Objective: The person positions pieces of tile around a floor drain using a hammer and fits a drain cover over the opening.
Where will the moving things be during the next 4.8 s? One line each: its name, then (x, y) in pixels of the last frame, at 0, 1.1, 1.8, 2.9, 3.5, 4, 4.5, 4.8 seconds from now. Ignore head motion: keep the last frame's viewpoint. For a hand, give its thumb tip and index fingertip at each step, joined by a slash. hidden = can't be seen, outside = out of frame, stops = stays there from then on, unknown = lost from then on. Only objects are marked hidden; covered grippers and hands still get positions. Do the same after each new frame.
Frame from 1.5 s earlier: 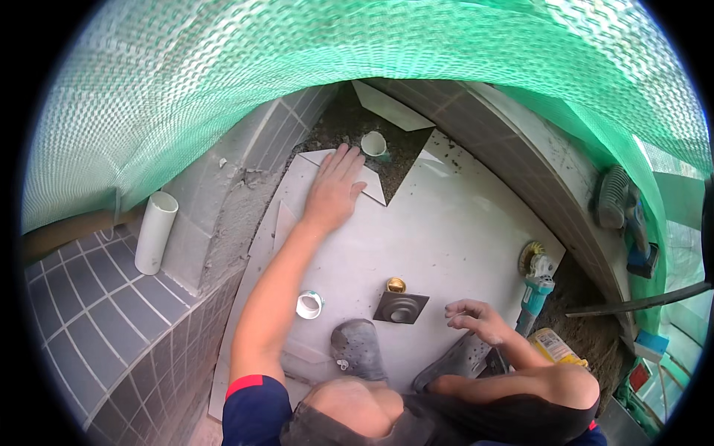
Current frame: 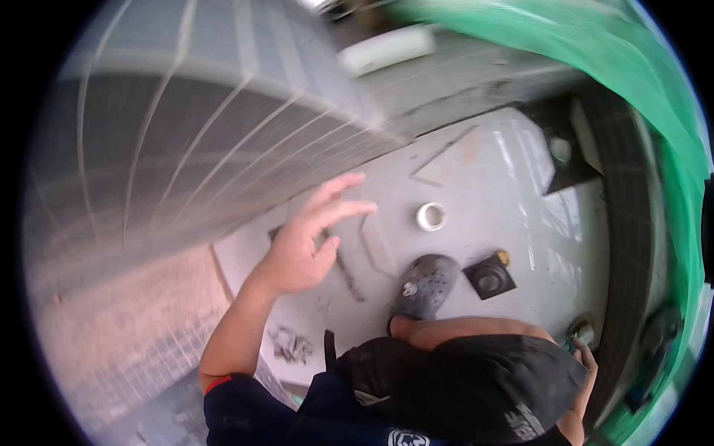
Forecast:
steel chisel with a flared head: (345, 271) (547, 236) (551, 216) (546, 217) (544, 206) (553, 190) stops
left hand: (335, 228)/(356, 205) (539, 247)/(539, 240) (520, 160)/(533, 148) (507, 161)/(524, 140) (508, 169)/(519, 142) (506, 170)/(513, 136) unknown
right hand: (575, 350)/(572, 343) (531, 275)/(535, 254) (539, 247)/(549, 224) (539, 247)/(544, 225) (538, 239)/(542, 216) (548, 218)/(550, 198) (546, 224)/(547, 205) (548, 220)/(550, 199)

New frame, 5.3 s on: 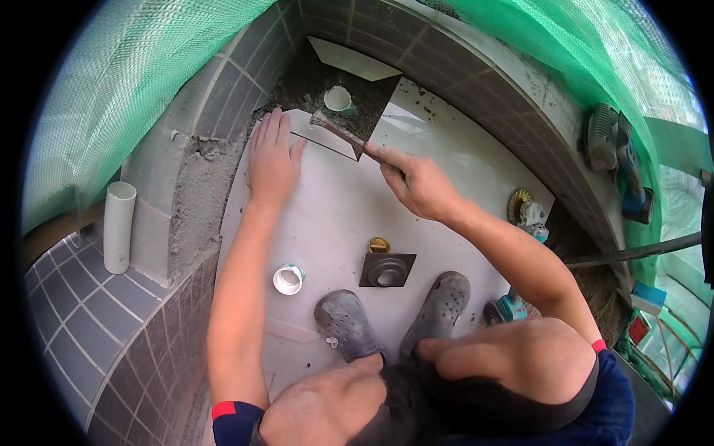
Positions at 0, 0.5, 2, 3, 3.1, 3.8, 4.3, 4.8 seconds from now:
steel chisel with a flared head: (358, 144) (333, 140) (396, 128) (458, 181) (458, 182) (451, 185) (452, 185) (444, 165)
white trapezoid tile piece: (290, 331) (290, 331) (290, 331) (290, 331) (276, 330) (378, 101) (377, 98) (373, 113)
left hand: (300, 141)/(284, 116) (313, 160)/(294, 134) (333, 161)/(311, 121) (289, 325)/(262, 329) (285, 326)/(260, 325) (387, 118)/(365, 108) (383, 116)/(362, 105) (372, 121)/(356, 108)
right hand: (387, 170)/(370, 150) (363, 165)/(348, 144) (413, 162)/(408, 138) (460, 204)/(469, 208) (460, 205)/(469, 209) (453, 208)/(462, 211) (454, 208)/(463, 212) (447, 194)/(456, 199)

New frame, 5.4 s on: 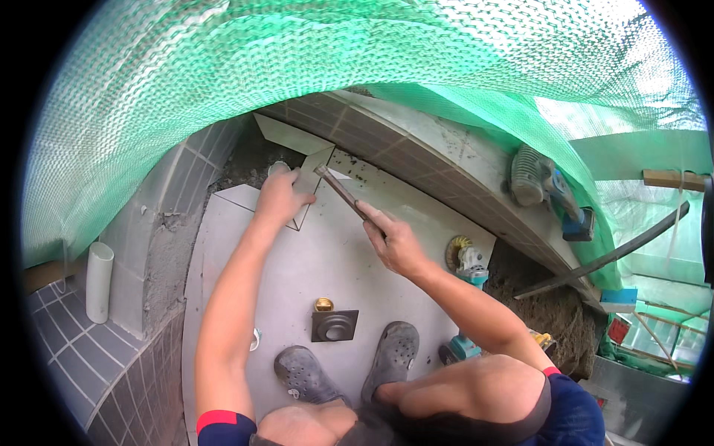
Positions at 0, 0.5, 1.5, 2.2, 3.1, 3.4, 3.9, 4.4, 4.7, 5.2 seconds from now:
left hand: (311, 199)/(298, 173) (313, 201)/(298, 172) (317, 197)/(305, 184) (314, 197)/(300, 181) (313, 196)/(299, 179) (313, 197)/(299, 178) (314, 199)/(295, 177) (302, 190)/(291, 181) (297, 192)/(287, 186) (310, 198)/(293, 186)
right hand: (366, 226)/(359, 202) (361, 217)/(351, 196) (370, 212)/(363, 193) (374, 216)/(367, 195) (363, 218)/(351, 200) (365, 220)/(355, 203) (362, 213)/(353, 199) (366, 212)/(357, 194) (363, 215)/(354, 201) (363, 221)/(355, 206)

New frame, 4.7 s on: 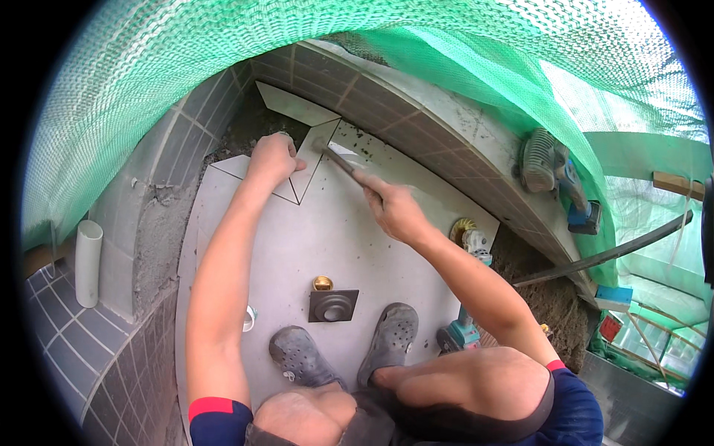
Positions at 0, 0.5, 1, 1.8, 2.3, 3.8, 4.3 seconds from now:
steel chisel with a flared head: (349, 169) (348, 173) (351, 171) (347, 172) (343, 178) (343, 172) (337, 184)
left hand: (298, 165)/(287, 159) (311, 172)/(293, 158) (313, 173)/(291, 158) (311, 176)/(290, 160) (307, 179)/(290, 163) (284, 177)/(270, 165) (312, 229)/(298, 197)
right hand: (367, 191)/(358, 175) (367, 197)/(359, 181) (369, 192)/(360, 176) (366, 195)/(355, 178) (365, 203)/(355, 186) (362, 192)/(352, 175) (360, 205)/(349, 189)

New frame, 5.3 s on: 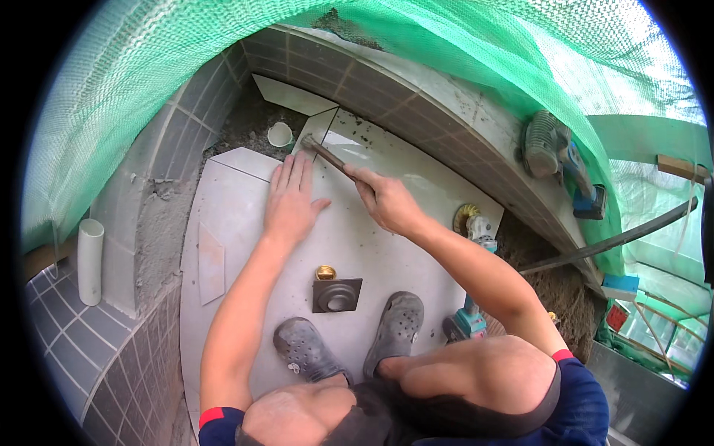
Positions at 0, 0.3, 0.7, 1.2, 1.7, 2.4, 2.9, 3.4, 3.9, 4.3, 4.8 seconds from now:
steel chisel with a flared head: (339, 165) (339, 161) (340, 164) (341, 164) (342, 147) (341, 147) (339, 155) (339, 155) (387, 170) (397, 186) (395, 185)
white trapezoid tile piece: (309, 143) (309, 143) (309, 143) (309, 143) (309, 143) (309, 143) (309, 143) (309, 143) (309, 143) (313, 144) (290, 157)
left hand: (324, 199)/(306, 160) (323, 202)/(307, 161) (322, 204)/(307, 163) (319, 216)/(299, 181) (308, 184)/(302, 155) (307, 182)/(301, 155) (306, 181)/(302, 155) (304, 179)/(302, 155) (282, 151)/(284, 145) (303, 149)/(292, 142) (276, 162)/(273, 169)
right hand: (359, 185)/(348, 167) (360, 186)/(350, 170) (362, 186)/(350, 170) (363, 183)/(353, 168) (360, 165)/(348, 149) (359, 163)/(348, 147) (359, 171)/(348, 156) (360, 172)/(350, 157) (392, 195)/(402, 197) (399, 209)/(409, 209) (399, 210)/(408, 209)

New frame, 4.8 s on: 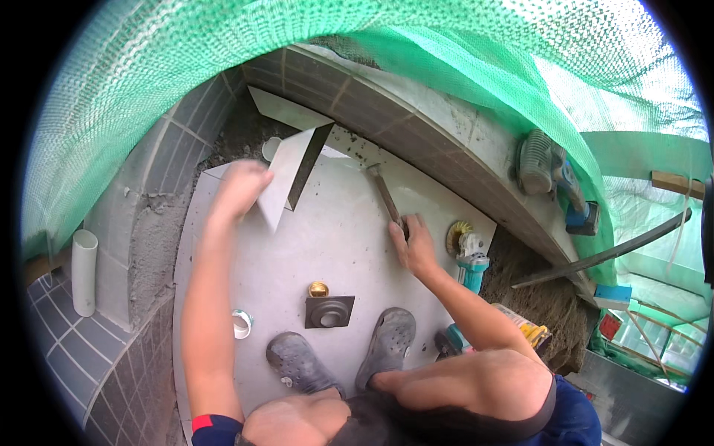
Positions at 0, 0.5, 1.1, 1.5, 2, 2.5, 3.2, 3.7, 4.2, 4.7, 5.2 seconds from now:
steel chisel with a flared head: (388, 202) (393, 186) (336, 191) (339, 195) (343, 183) (332, 197) (334, 197) (344, 193) (416, 189) (420, 203) (399, 191)
white trapezoid tile piece: (283, 175) (275, 274) (292, 287) (292, 283) (293, 280) (296, 281) (257, 238) (253, 229) (300, 173) (305, 166) (305, 164)
left hand: (270, 177)/(266, 184) (260, 278)/(260, 275) (276, 294)/(277, 291) (278, 288)/(277, 287) (279, 286)/(278, 284) (281, 287)/(280, 284) (248, 249)/(254, 249) (245, 236)/(251, 238) (287, 168)/(283, 172) (294, 160)/(289, 161) (303, 173)/(291, 162)
right hand: (391, 227)/(400, 225) (360, 189)/(362, 178) (322, 190)/(317, 177) (322, 194)/(317, 182) (322, 184)/(321, 168) (312, 194)/(316, 180) (313, 195)/(318, 182) (323, 188)/(329, 178) (388, 180)/(393, 174) (400, 197)/(402, 192) (379, 204)/(400, 203)

